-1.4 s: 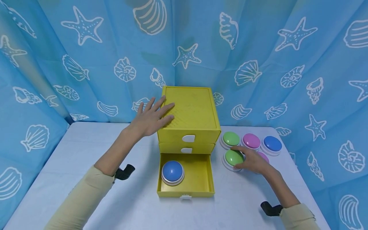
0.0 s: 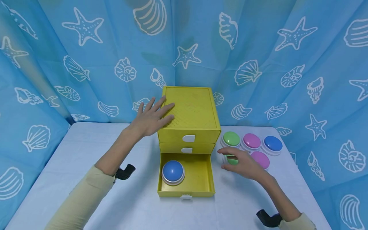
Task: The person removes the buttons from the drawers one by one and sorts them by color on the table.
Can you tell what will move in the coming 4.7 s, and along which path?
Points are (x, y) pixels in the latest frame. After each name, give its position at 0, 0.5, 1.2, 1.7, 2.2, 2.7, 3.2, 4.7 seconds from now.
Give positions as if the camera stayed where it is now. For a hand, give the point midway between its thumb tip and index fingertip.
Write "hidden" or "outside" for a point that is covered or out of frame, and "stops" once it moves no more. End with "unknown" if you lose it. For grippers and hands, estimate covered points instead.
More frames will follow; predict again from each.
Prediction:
blue button with white base: (173, 172) (173, 172) (173, 172) (173, 172) (173, 172) (176, 172) (187, 169) (264, 160)
right hand: (220, 157) (201, 165) (183, 169) (178, 169) (176, 169) (178, 168) (190, 165) (264, 156)

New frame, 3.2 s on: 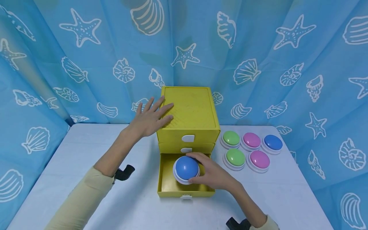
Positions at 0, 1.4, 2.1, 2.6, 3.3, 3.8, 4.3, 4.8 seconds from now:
blue button with white base: (186, 169) (264, 159) (282, 159) (287, 163) (283, 162) stops
right hand: (189, 165) (264, 156) (281, 155) (286, 158) (282, 159) (281, 158) (283, 155) (275, 153)

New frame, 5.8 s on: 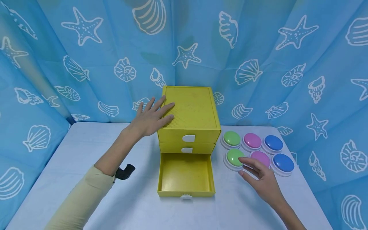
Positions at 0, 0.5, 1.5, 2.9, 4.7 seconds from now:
yellow drawer with white handle: (186, 176) (186, 176) (186, 176) (186, 168) hidden
right hand: (239, 163) (216, 177) (193, 197) (192, 177) unknown

